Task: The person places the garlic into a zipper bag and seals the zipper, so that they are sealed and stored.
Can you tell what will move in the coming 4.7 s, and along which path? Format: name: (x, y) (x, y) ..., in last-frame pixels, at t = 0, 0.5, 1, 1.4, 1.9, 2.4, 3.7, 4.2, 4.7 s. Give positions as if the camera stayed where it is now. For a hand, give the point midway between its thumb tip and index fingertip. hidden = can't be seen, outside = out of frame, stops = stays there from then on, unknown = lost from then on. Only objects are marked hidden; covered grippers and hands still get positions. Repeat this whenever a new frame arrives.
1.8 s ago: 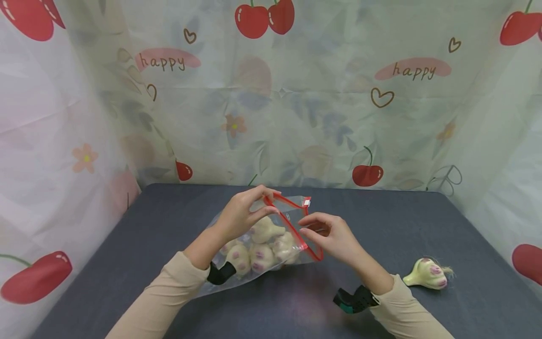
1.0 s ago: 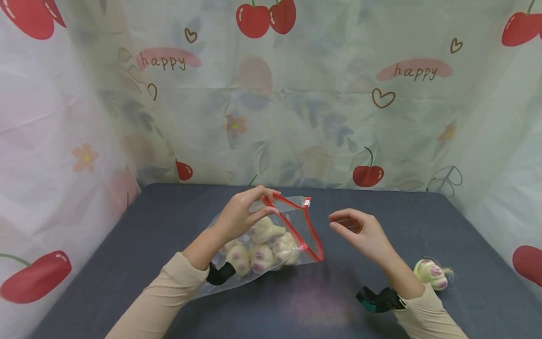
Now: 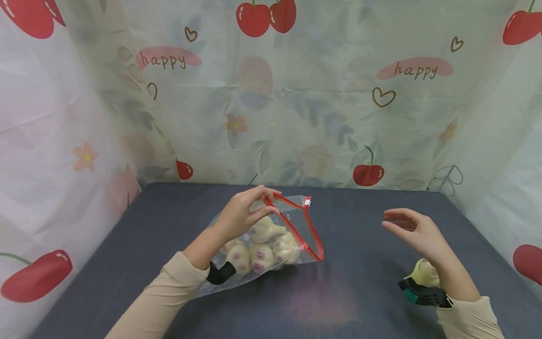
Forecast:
garlic bulb: (427, 274) (427, 274) (427, 274) (427, 276) (421, 270) (410, 253) (375, 229) (367, 228) (354, 226)
right hand: (379, 217) (404, 231) (413, 244) (412, 252) (410, 249) (401, 237) (371, 216) (364, 215) (351, 214)

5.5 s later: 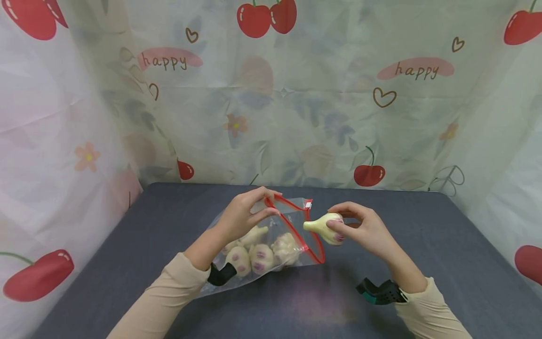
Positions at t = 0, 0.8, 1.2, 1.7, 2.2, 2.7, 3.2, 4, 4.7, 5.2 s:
garlic bulb: (328, 228) (310, 228) (304, 226) (298, 224) (291, 225) (272, 258) stops
left hand: (277, 209) (277, 210) (277, 209) (278, 209) (278, 208) (276, 210) (277, 210) (283, 213) (291, 219) (319, 261)
right hand: (327, 218) (307, 219) (301, 219) (296, 219) (290, 217) (292, 222) (312, 214) (308, 212) (311, 211) (314, 210)

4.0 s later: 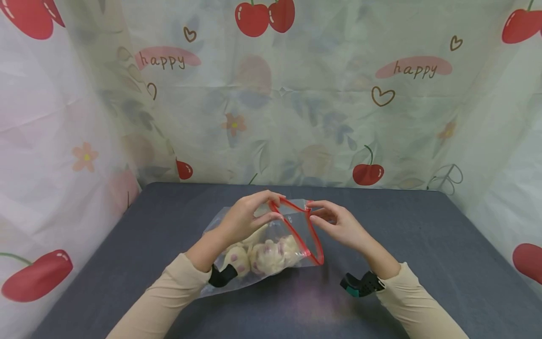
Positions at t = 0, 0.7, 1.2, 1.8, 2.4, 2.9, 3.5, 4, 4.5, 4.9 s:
clear zipper bag with red seal: (259, 247) (259, 248) (257, 246) (255, 248) (260, 242) (265, 241) (269, 239) stops
left hand: (281, 212) (290, 218) (317, 260) (311, 287) (303, 281) (287, 295) (272, 297) (262, 297) (271, 298) (293, 242)
right hand: (306, 212) (310, 211) (313, 209) (314, 209) (323, 210) (331, 214) (338, 227) (339, 234) (340, 230) (344, 225)

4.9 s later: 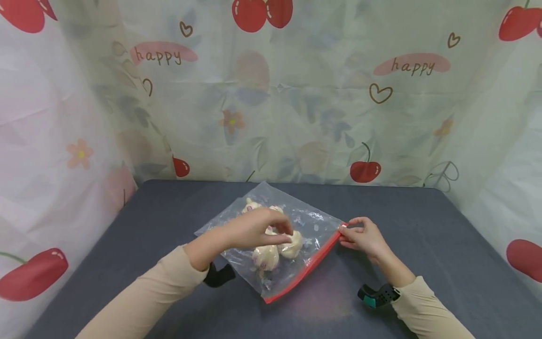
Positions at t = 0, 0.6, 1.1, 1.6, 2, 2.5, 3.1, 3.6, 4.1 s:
left hand: (290, 239) (328, 211) (339, 212) (340, 218) (339, 217) (339, 214) (337, 210) (336, 208) (335, 205)
right hand: (341, 222) (338, 223) (338, 222) (338, 221) (336, 222) (332, 227) (325, 235) (320, 241) (314, 247)

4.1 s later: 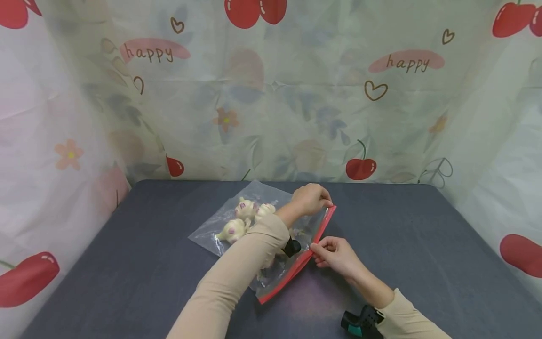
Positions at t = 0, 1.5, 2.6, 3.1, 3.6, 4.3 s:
left hand: (330, 203) (327, 197) (324, 193) (324, 193) (325, 194) (268, 179)
right hand: (310, 246) (289, 276) (279, 290) (275, 302) (274, 304) (304, 272)

